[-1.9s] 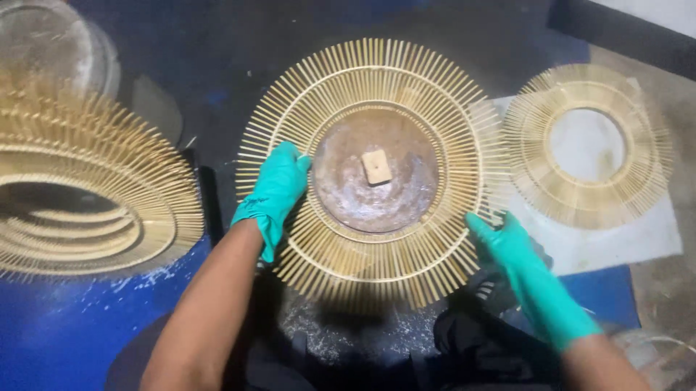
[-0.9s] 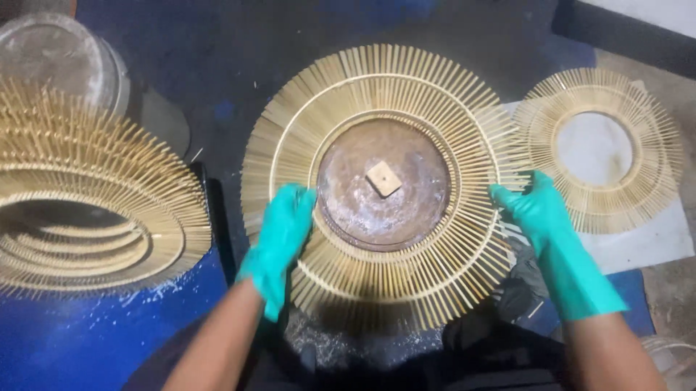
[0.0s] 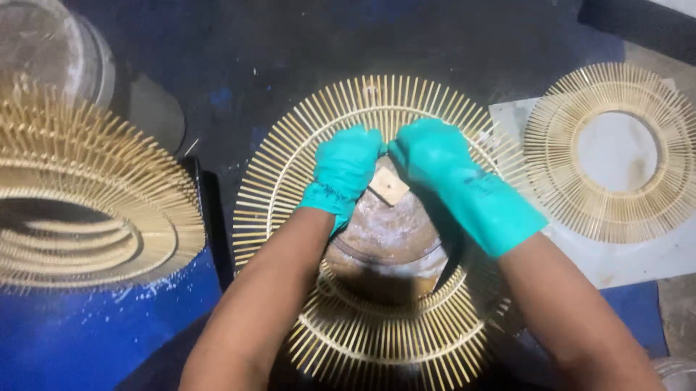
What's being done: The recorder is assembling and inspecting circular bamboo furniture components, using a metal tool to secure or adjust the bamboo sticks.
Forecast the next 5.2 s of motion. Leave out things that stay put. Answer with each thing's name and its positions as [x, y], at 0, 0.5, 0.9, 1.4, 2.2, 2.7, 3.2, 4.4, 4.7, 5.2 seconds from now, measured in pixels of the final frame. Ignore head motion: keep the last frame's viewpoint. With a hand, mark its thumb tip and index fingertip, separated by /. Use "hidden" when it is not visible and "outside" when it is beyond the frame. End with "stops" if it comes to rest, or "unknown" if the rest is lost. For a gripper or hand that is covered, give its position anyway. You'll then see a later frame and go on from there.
large bamboo sunburst ring: [381, 230] [392, 226] [391, 228] [388, 236] [395, 228] [393, 229] [391, 234] [393, 191] [384, 191] [378, 194]
left hand: [381, 147]/[373, 148] [384, 152]/[373, 150] [358, 158]/[346, 157] [387, 156]/[369, 154] [330, 144]/[341, 142] [358, 168]/[349, 168] [363, 161]/[355, 162] [271, 190]/[269, 185] [260, 200]/[259, 197] [282, 204]/[256, 188]
right hand: [386, 148]/[405, 149] [405, 146]/[422, 138] [514, 199]/[537, 190] [399, 159]/[422, 164] [542, 194]/[553, 187] [491, 196]/[504, 199] [369, 164]/[387, 161] [517, 184]/[516, 188] [499, 176]/[500, 181] [500, 175]/[503, 173]

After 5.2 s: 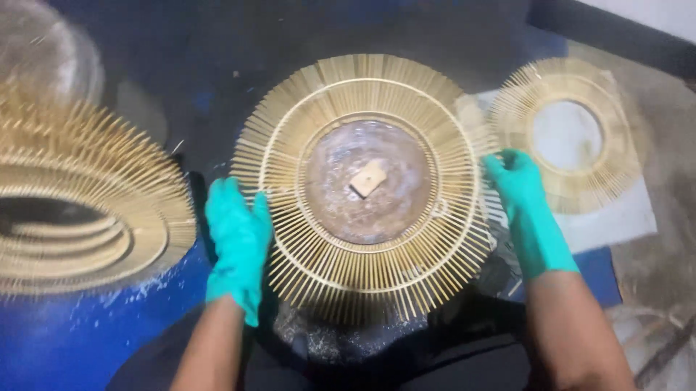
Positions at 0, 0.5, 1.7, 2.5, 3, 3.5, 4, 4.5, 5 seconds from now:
large bamboo sunburst ring: [367, 182] [376, 178] [362, 176] [357, 168] [362, 174] [367, 161] [362, 166] stops
round turntable with wooden centre block: [368, 180] [393, 176] [368, 174] [364, 169] [368, 174] [369, 161] [364, 163] stops
long dark metal blade tool: [668, 353] hidden hidden [467, 298] [482, 308] [477, 310] [461, 300] [457, 291] [468, 295]
left hand: [269, 197]/[241, 182] [394, 220]/[363, 168] [384, 215]/[338, 163] [383, 215]/[334, 157] [379, 219]/[337, 153] [371, 220]/[338, 151] [372, 217]/[339, 152] [368, 219]/[345, 148] [372, 209]/[350, 147]
right hand: [489, 158]/[492, 156] [660, 251]/[666, 243] [540, 259]/[528, 249] [475, 292]/[465, 270] [494, 304]/[481, 287] [492, 320]/[485, 303] [475, 323]/[476, 339] [468, 303]/[451, 317] [473, 306]/[460, 293]

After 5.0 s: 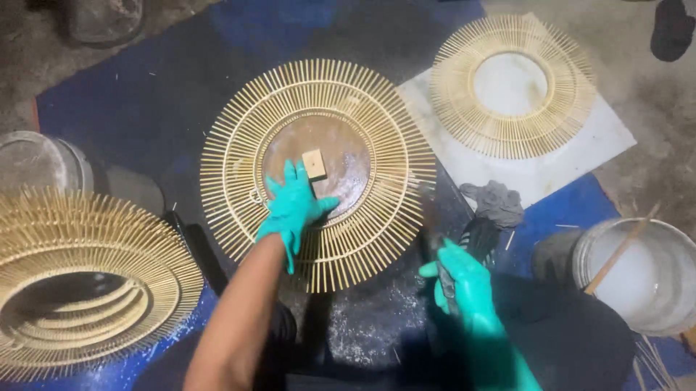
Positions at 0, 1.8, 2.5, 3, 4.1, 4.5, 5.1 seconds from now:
large bamboo sunburst ring: [318, 169] [328, 162] [332, 154] [335, 177] [354, 206] [354, 217] [366, 192]
round turntable with wooden centre block: [314, 166] [325, 155] [329, 145] [339, 186] stops
long dark metal blade tool: [437, 245] hidden hidden hidden hidden hidden [681, 232]
left hand: [336, 202]/[299, 156] [330, 193]/[304, 161] [221, 191]/[235, 193] [272, 269]/[272, 287] [316, 112]/[302, 113] [314, 117]/[300, 119] [249, 165]/[242, 176]

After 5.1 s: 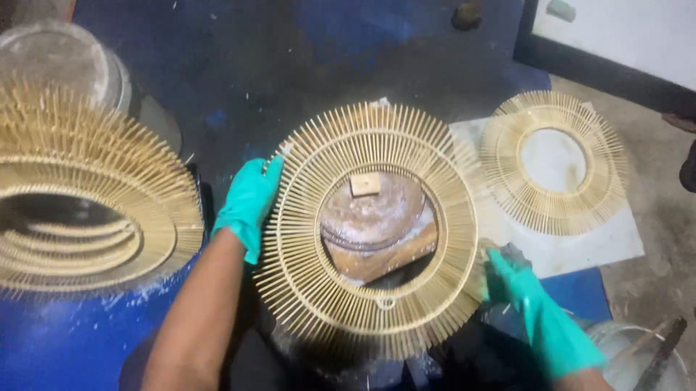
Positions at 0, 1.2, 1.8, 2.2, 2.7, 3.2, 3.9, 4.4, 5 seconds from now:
large bamboo sunburst ring: [378, 228] [384, 217] [352, 226] [343, 223] [360, 262] [365, 273] [372, 274] [383, 244] [358, 222]
round turntable with wooden centre block: [367, 191] [367, 191] [367, 191] [367, 191] [367, 191] [367, 191] [367, 191] [367, 191] [356, 220]
left hand: [280, 161]/[268, 167] [196, 274]/[228, 252] [209, 272]/[228, 258] [253, 318]/[277, 313] [303, 199]/[292, 181] [351, 165]/[333, 161] [330, 169]/[313, 157] [261, 194]/[261, 211] [242, 215]/[234, 218]
right hand: [497, 253]/[501, 247] [542, 264]/[521, 256] [525, 261]/[492, 252] [475, 222]/[469, 229] [462, 182]/[465, 199] [352, 166]/[378, 166] [407, 175]/[422, 158] [507, 253]/[502, 265] [473, 192]/[477, 200]

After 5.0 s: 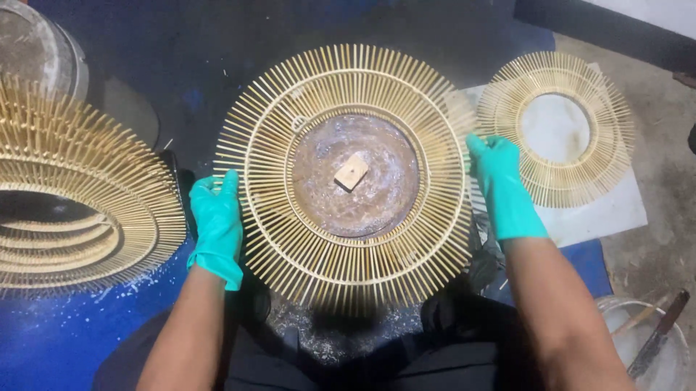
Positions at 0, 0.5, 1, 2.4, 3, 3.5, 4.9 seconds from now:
large bamboo sunburst ring: [355, 176] [351, 167] [355, 170] [369, 205] [364, 200] [364, 194] [399, 179]
round turntable with wooden centre block: [352, 174] [351, 164] [354, 166] [363, 159] stops
left hand: [234, 176]/[226, 179] [232, 186]/[225, 191] [236, 176]/[234, 179] [351, 130]/[339, 132] [342, 141]/[340, 127] [354, 132]/[353, 118] [276, 178]/[284, 183]
right hand: [470, 138]/[473, 146] [475, 122]/[476, 124] [482, 156]/[480, 174] [426, 123]/[443, 111] [494, 184]/[496, 195] [367, 124]/[388, 125] [522, 167]/[519, 172]

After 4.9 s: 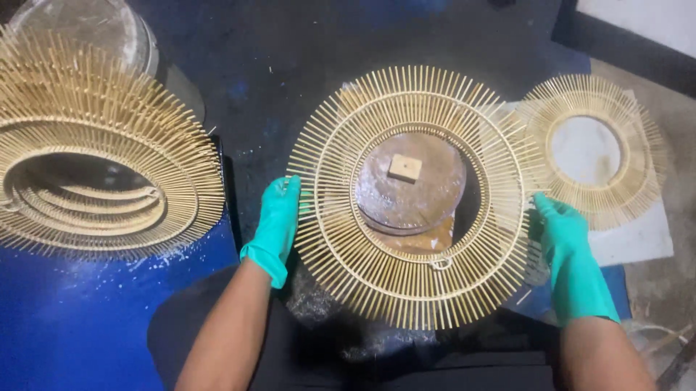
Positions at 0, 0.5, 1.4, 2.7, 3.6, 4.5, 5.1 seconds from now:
large bamboo sunburst ring: [418, 193] [400, 168] [386, 159] [394, 172] [395, 173] [386, 181] [379, 184]
round turntable with wooden centre block: [406, 173] [414, 162] [397, 165] [397, 165] [397, 165] [396, 180] [387, 180]
left hand: [297, 179]/[303, 184] [272, 181]/[276, 180] [272, 192]/[282, 201] [267, 172]/[275, 176] [358, 226]/[343, 156] [349, 224]/[337, 164] [348, 228]/[332, 171]
right hand: [540, 196]/[536, 200] [522, 167]/[534, 159] [366, 303]/[358, 247] [514, 193]/[508, 192] [444, 212]/[457, 168] [428, 211]/[447, 177] [428, 221]/[442, 179]

